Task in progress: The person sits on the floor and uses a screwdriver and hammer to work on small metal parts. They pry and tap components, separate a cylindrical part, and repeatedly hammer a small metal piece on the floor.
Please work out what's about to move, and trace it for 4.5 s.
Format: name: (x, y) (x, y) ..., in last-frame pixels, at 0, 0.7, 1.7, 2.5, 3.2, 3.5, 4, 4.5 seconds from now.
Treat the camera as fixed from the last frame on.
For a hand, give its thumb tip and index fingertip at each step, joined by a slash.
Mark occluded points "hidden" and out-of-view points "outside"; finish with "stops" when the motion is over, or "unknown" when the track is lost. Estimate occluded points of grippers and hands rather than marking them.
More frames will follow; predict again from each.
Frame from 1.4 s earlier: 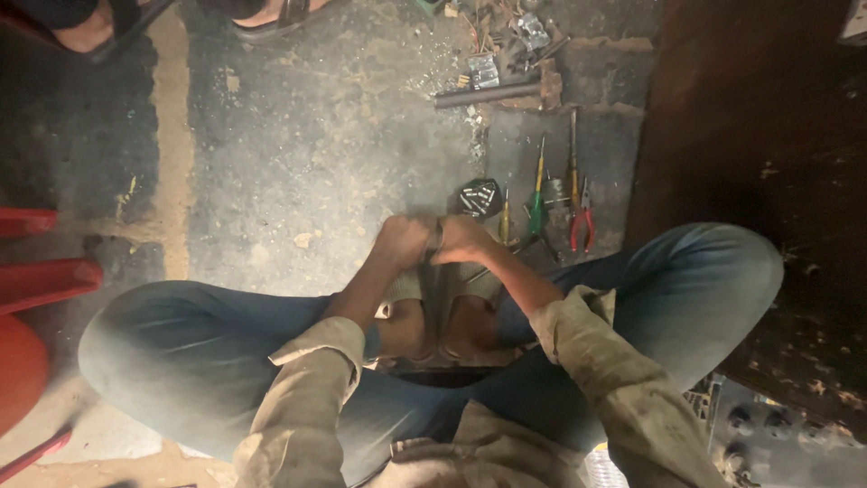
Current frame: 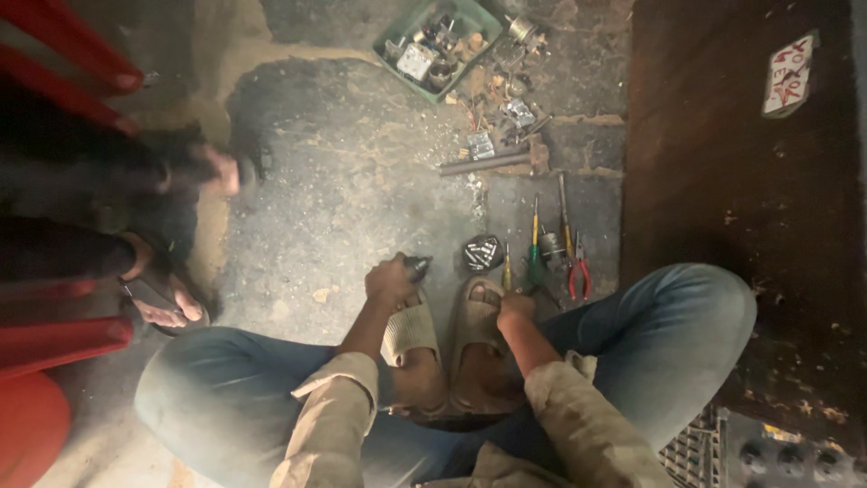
dark cylindrical motor part: (413, 268) (431, 266) (431, 260) (428, 260) (427, 262) (426, 260) (427, 255) (438, 271)
long flat metal file: (530, 290) (503, 270) (469, 267) (488, 263) (479, 281) (482, 283) (496, 275) (512, 286)
left hand: (416, 286)/(403, 264) (430, 287)/(416, 272) (431, 279)/(418, 265) (434, 278)/(416, 268) (431, 280)/(416, 270) (429, 280)/(413, 265) (424, 271)/(412, 248) (427, 288)/(429, 258)
right hand: (514, 276)/(509, 282) (509, 290)/(500, 296) (484, 308)/(485, 307) (486, 308)/(483, 312) (483, 296)/(484, 300) (488, 307)/(483, 321) (498, 296)/(490, 303) (511, 310)/(502, 313)

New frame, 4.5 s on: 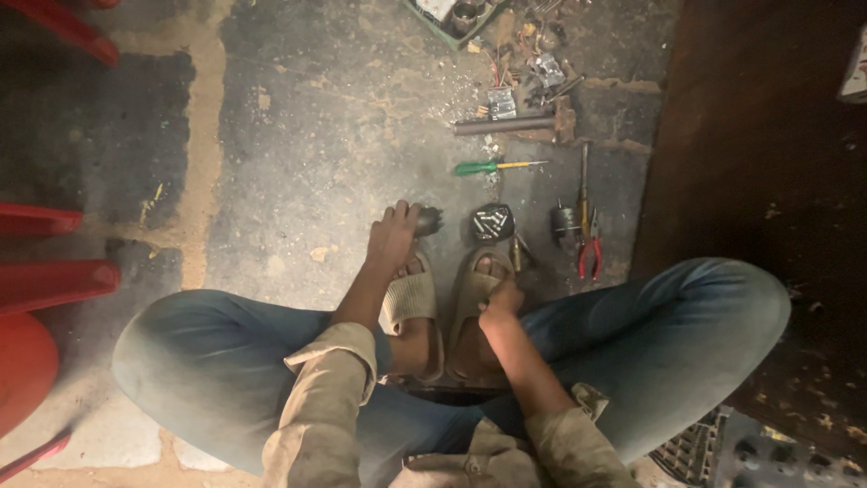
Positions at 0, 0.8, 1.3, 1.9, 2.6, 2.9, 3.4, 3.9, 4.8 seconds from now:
green and yellow screwdriver: (494, 167) (494, 167) (497, 161) (502, 189) (483, 262) (474, 246) (489, 227) (484, 223) (477, 265)
long flat metal file: (510, 244) (548, 271) stops
left hand: (414, 240)/(416, 207) (410, 244)/(414, 217) (416, 237)/(417, 210) (395, 350)/(397, 323) (478, 295)/(457, 256) (469, 264)/(452, 241) (463, 254)/(456, 235) (458, 242)/(443, 235) (470, 260)/(483, 288)
right hand: (504, 270)/(494, 272) (505, 229)/(508, 227) (499, 165)/(499, 145) (508, 207)/(508, 198) (480, 279)/(504, 259) (495, 254)/(512, 234) (543, 197)/(521, 208) (539, 195)/(517, 208) (511, 227)/(488, 242)

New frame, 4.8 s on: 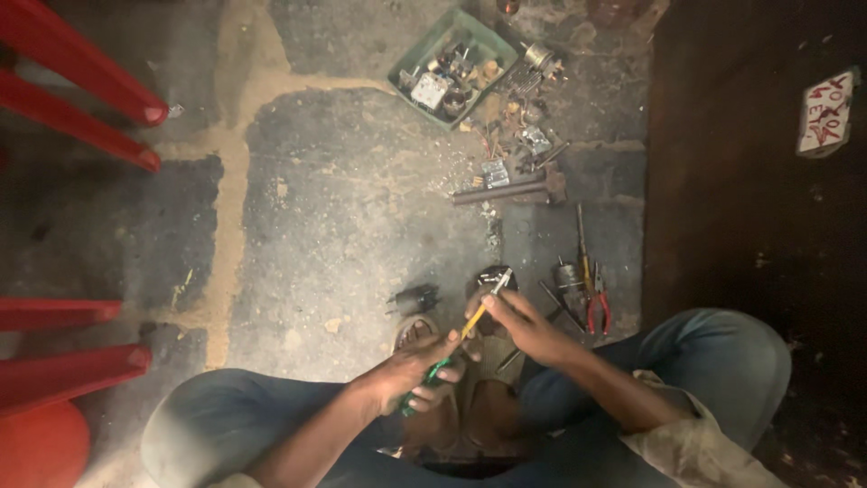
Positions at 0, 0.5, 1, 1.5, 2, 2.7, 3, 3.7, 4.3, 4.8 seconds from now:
dark cylindrical motor part: (416, 298) (420, 293) (422, 294) (417, 255) (423, 268) (427, 306) stops
green and yellow screwdriver: (458, 342) (479, 295) (516, 293) (486, 311) (473, 310) (451, 326) (451, 318) (446, 319) (448, 322) (458, 328)
left hand: (451, 336)/(469, 362) (438, 288)/(436, 285) (432, 307)/(423, 281) (398, 230)/(417, 235) (405, 244)/(425, 245) (415, 270)/(429, 274) (429, 269)/(424, 271) (426, 267)/(424, 272) (411, 269)/(432, 272) (411, 275)/(435, 285)
right hand: (492, 299)/(474, 315) (467, 302)/(463, 310) (526, 303)/(507, 306) (490, 332)/(491, 314) (479, 329)/(482, 308) (468, 359)/(460, 335) (465, 331)/(462, 323) (464, 336)/(460, 331) (465, 352)/(463, 341) (471, 361)/(464, 326)

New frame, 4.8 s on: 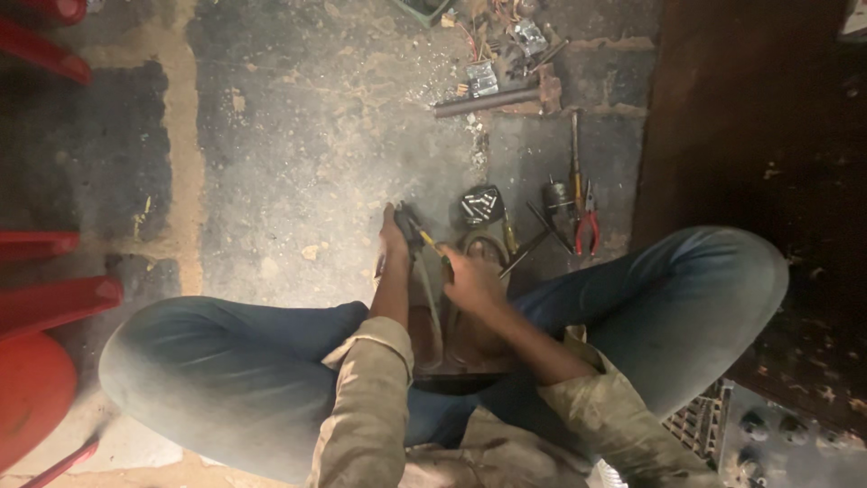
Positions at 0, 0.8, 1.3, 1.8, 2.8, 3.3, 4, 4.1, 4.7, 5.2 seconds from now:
dark cylindrical motor part: (408, 229) (408, 235) (422, 218) (424, 218) (424, 219) (425, 221) stops
green and yellow screwdriver: (436, 249) (444, 244) (467, 236) (457, 235) (443, 221) (449, 230) (457, 232) (457, 232) (470, 227) (480, 226)
left hand: (386, 196)/(412, 206) (409, 196)/(407, 201) (444, 220)/(421, 201) (439, 215)/(436, 214) (442, 220)/(437, 202) (443, 214)/(437, 195) (443, 222)/(427, 216) (447, 227)/(424, 226) (451, 236)/(418, 218) (451, 238)/(427, 219)
right hand: (450, 282)/(442, 248) (446, 254)/(453, 236) (465, 246)/(474, 232) (465, 255)/(466, 244) (455, 238)/(455, 234) (462, 245)/(449, 234) (476, 247)/(464, 232) (476, 249)/(462, 233) (489, 241)/(477, 227) (493, 234)/(483, 219)

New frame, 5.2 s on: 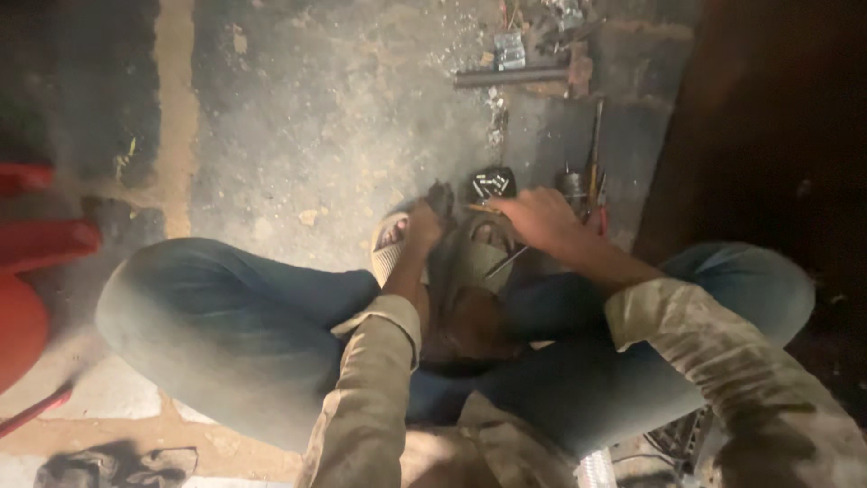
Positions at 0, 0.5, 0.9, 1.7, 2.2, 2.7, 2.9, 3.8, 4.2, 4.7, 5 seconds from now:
green and yellow screwdriver: (492, 210) (490, 214) (488, 206) (481, 211) (486, 213) (514, 161) (514, 165) (480, 213) stops
left hand: (459, 218)/(436, 196) (464, 209)/(443, 190) (462, 202)/(437, 202) (462, 193)/(429, 189) (463, 192)/(429, 187) (464, 189)/(435, 196) (467, 193)/(434, 195) (458, 202)/(446, 208) stops
right hand: (504, 220)/(496, 203) (493, 220)/(507, 211) (491, 221)/(500, 211) (486, 224)/(493, 217) (482, 225)/(498, 217) (514, 173)/(517, 182) (514, 179)/(518, 172) (484, 228)/(494, 218) stops

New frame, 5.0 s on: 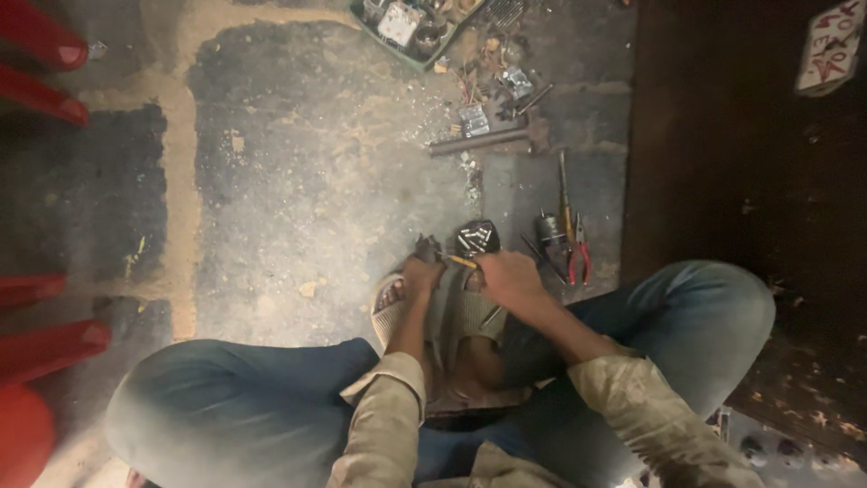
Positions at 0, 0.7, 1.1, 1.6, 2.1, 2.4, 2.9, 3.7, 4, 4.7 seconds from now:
green and yellow screwdriver: (470, 264) (468, 262) (467, 263) (466, 264) (526, 174) (526, 168) (474, 253) (465, 260) (458, 266) (458, 264)
right hand: (474, 280)/(480, 270) (473, 276)/(476, 264) (475, 279)/(474, 266) (473, 278)/(475, 266) (529, 187)/(526, 187) (530, 184)/(527, 180) (474, 263)/(483, 249) (478, 273)/(474, 265) (481, 291)/(459, 271) (479, 291)/(462, 276)

